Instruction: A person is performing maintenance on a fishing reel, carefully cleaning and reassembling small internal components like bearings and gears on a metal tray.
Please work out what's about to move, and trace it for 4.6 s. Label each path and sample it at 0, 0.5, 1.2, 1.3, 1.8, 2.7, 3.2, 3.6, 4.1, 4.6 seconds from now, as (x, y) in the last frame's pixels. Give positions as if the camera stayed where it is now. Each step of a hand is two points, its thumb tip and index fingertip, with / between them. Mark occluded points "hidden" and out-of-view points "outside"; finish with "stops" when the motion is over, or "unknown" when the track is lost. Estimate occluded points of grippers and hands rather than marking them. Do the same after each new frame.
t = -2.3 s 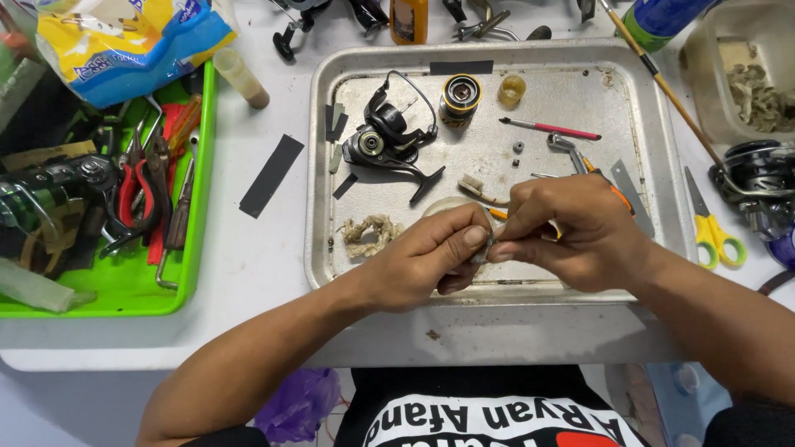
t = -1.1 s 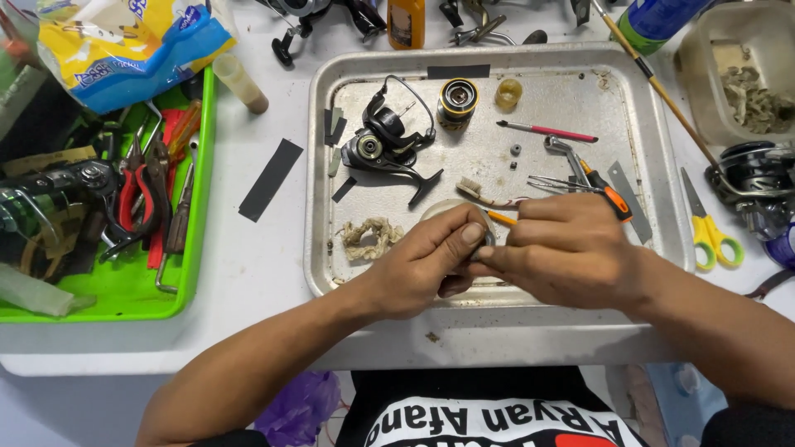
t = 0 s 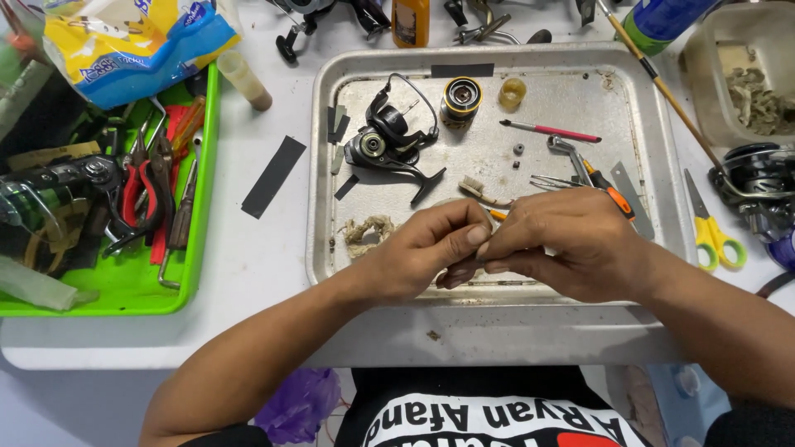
small dark metal reel part: hidden (480, 253) (479, 229) (480, 230) (479, 245) (486, 270) stops
small worn sandpaper strip: hidden (492, 249) (488, 249) (479, 250) (475, 269) (508, 280) (483, 286) (485, 290) (486, 295) (494, 292)
left hand: (482, 233)/(477, 251) (480, 235)/(475, 255) (471, 218)/(476, 240) (473, 219)/(477, 241) (478, 227)/(478, 251) (485, 252)/(499, 279) (483, 244)/(494, 273) (485, 244)/(492, 274) (483, 244)/(486, 276) (480, 245)/(494, 275)
right hand: (488, 264)/(482, 252) (496, 256)/(503, 242) (496, 246)/(492, 231) (488, 248)/(488, 231) (488, 258)/(488, 250) (494, 262)/(490, 260) (489, 269)/(484, 277) (489, 276)/(485, 279) (494, 274)/(491, 275) (497, 271)/(497, 272)

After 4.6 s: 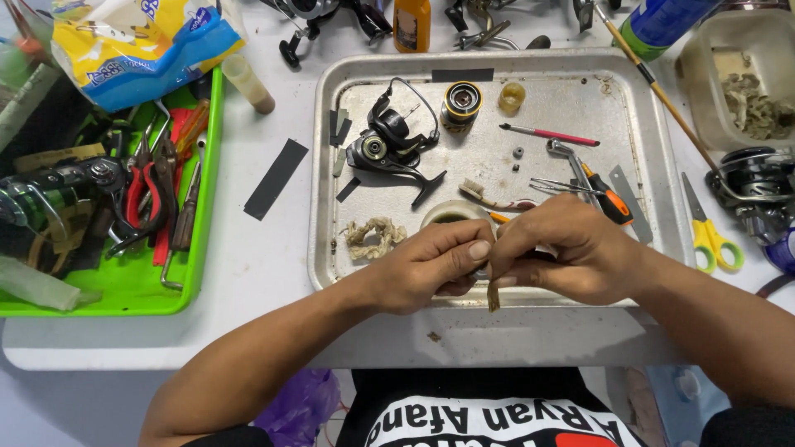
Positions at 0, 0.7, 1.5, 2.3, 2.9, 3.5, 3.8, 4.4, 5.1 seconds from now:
small dark metal reel part: (482, 271) (484, 270) (490, 271) (471, 205) (496, 238) (482, 230) (481, 221) (479, 228) (477, 230)
small worn sandpaper strip: (493, 293) (505, 283) (500, 254) (482, 206) (523, 203) (489, 228) (497, 218) (488, 224) (486, 226)
left hand: (480, 247)/(493, 276) (483, 242)/(493, 274) (484, 241)/(499, 269) (462, 201)/(465, 220) (488, 241)/(487, 246) (482, 237)/(482, 224) (480, 235)/(478, 222) (477, 231)/(477, 227) (479, 233)/(478, 232)
right hand: (497, 273)/(496, 273) (497, 263)/(490, 263) (500, 240)/(497, 238) (497, 224)/(489, 199) (535, 207)/(537, 193) (495, 230)/(500, 225) (504, 215)/(508, 210) (495, 221)/(490, 213) (488, 228)/(489, 219)

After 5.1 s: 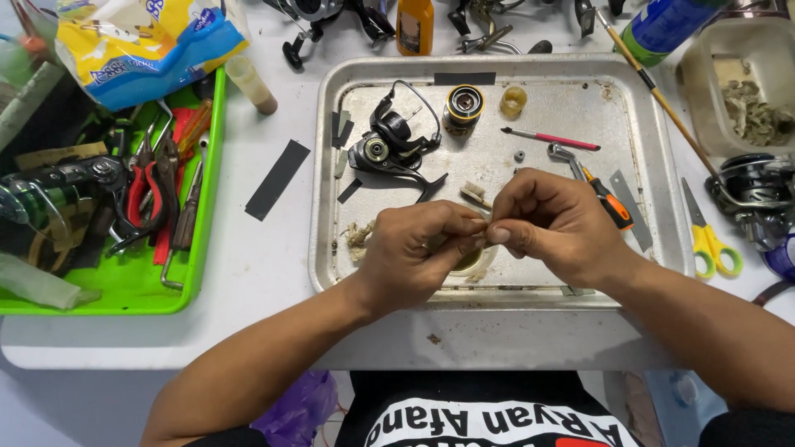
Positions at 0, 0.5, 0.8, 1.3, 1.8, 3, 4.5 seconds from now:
small worn sandpaper strip: (488, 228) hidden hidden hidden hidden (503, 209) hidden
left hand: (481, 235)/(480, 234) (484, 233)/(486, 239) (482, 233)/(486, 237) (482, 236)/(487, 239) (479, 231)/(484, 233) (478, 233)/(470, 230) (487, 251)/(475, 247)
right hand: (490, 230)/(491, 221) (485, 236)/(491, 229) (482, 237)/(489, 229) (480, 235)/(487, 227) (484, 231)/(491, 224) (505, 219)/(499, 204) (488, 245)/(492, 238)

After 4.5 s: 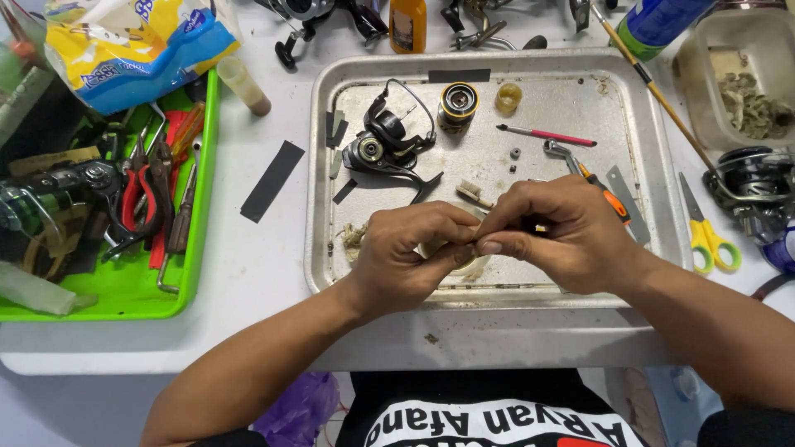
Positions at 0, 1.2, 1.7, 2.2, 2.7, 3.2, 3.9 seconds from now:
right hand: (485, 243)/(488, 236) (498, 235)/(499, 227) (487, 242)/(488, 238) (488, 246)/(486, 240) (485, 249)/(479, 243) (483, 252)/(476, 246) (480, 255)/(473, 249)

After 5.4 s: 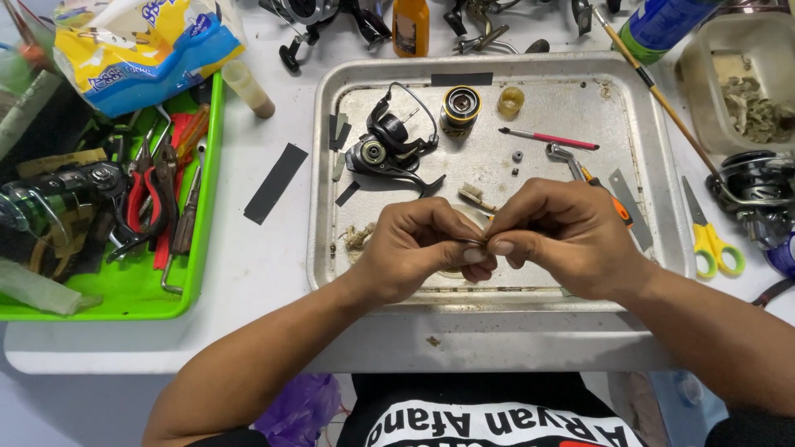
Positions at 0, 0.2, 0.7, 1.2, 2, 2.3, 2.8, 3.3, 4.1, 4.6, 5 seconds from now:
small dark metal reel part: (473, 242) (466, 236) (481, 228) (480, 238) (480, 235) (479, 239) (478, 238) (474, 240) (476, 230) (476, 236) (475, 243)
small worn sandpaper strip: (486, 237) (491, 235) (506, 231) (491, 230) (488, 229) (487, 231) hidden hidden (494, 224) hidden hidden
left hand: (475, 257)/(474, 243) (474, 253)/(471, 239) (477, 240)/(474, 232) (481, 240)/(482, 232) (481, 237)/(482, 227) (482, 240)/(484, 229) (478, 238)/(483, 228) (479, 240)/(480, 231) (472, 233)/(477, 226) (480, 244)/(481, 233) (482, 246)/(486, 241)
right hand: (497, 246)/(496, 236) (492, 247)/(489, 237) (515, 231)/(521, 222) (497, 235)/(509, 228) (492, 235)/(498, 224) (490, 236)/(499, 228) (487, 236)/(498, 226) (487, 237)/(498, 231) (496, 229)/(493, 215) (491, 236)/(495, 227) (481, 234)/(489, 227)

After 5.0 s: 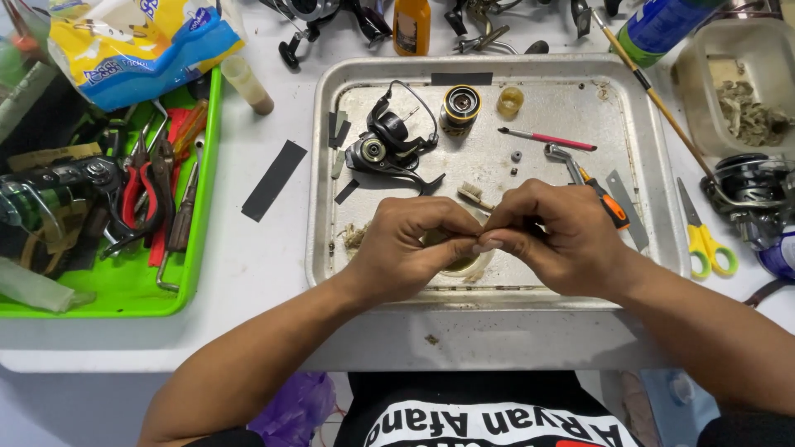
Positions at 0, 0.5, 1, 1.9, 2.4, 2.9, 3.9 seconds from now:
small dark metal reel part: (476, 242) (486, 250) (482, 253) (486, 255) (487, 251) (486, 256) hidden
left hand: (482, 245)/(487, 240) (486, 250)/(488, 247) (487, 254)/(491, 250) (487, 253)/(495, 250) (489, 259)/(498, 253) (494, 267)/(500, 264) (491, 254)/(494, 254)
right hand: (482, 233)/(489, 226) (485, 231)/(499, 245) (477, 234)/(497, 250) (489, 235)/(505, 265) (492, 238)/(509, 264) (489, 241)/(502, 267) (482, 210)/(499, 251)

